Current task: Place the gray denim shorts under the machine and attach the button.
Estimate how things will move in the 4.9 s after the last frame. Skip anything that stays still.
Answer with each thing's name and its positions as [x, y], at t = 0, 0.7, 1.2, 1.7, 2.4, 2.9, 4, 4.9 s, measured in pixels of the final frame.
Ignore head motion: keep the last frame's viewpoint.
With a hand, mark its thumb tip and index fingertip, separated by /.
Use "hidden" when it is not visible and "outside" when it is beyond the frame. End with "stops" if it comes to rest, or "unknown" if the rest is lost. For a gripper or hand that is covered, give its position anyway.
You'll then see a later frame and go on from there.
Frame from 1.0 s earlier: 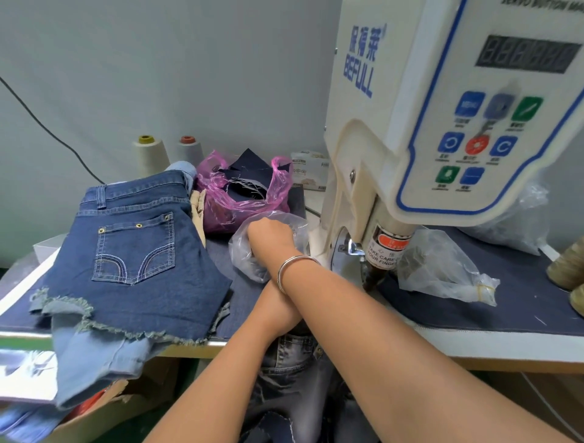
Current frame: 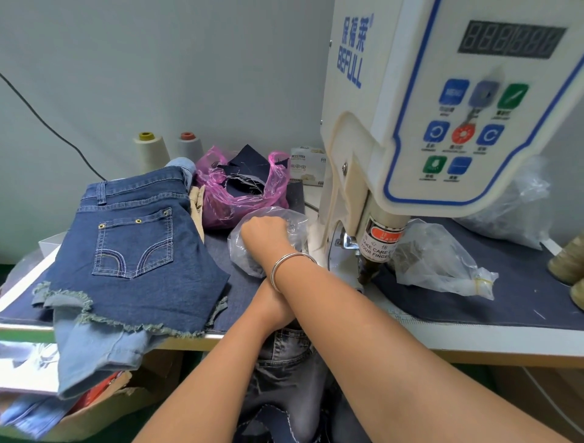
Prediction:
gray denim shorts: [290, 384] [294, 384] [298, 384] [299, 383] [326, 376] [323, 378] [356, 376] [341, 341]
left hand: [298, 288]/[300, 283] [306, 282]/[320, 273] [315, 293]/[316, 298] [314, 292]/[316, 296] [311, 289]/[301, 301] [311, 289]/[302, 304] [336, 350]/[327, 334] [333, 276]/[329, 258]
right hand: [257, 233]/[250, 226] [257, 243]/[254, 242] [255, 246]/[247, 248] [256, 237]/[253, 239] [366, 289]/[362, 290] [357, 287]/[356, 287] [396, 311]/[369, 308] [380, 249]/[367, 262]

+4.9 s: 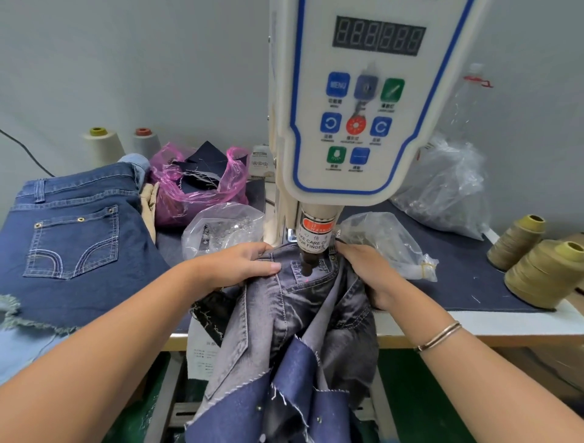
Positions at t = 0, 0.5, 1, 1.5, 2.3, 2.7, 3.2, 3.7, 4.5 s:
gray denim shorts: [292, 333] [303, 338] [304, 338] [303, 338] [277, 369] [222, 358] [286, 327] [209, 369] [81, 233]
left hand: [284, 269]/[283, 253] [290, 271]/[294, 261] [287, 267]/[282, 256] [289, 268]/[284, 257] [276, 294]/[266, 302] [226, 225]/[196, 221] [193, 230]/[163, 224] [213, 284]/[232, 232] [91, 184]/[79, 165]
right hand: [331, 242]/[319, 255] [338, 244]/[332, 253] [337, 245]/[334, 254] [336, 245]/[334, 255] [328, 306]/[319, 318] [332, 389]/[341, 374] [420, 249]/[466, 264] [236, 242]/[215, 259] [122, 280]/[131, 240]

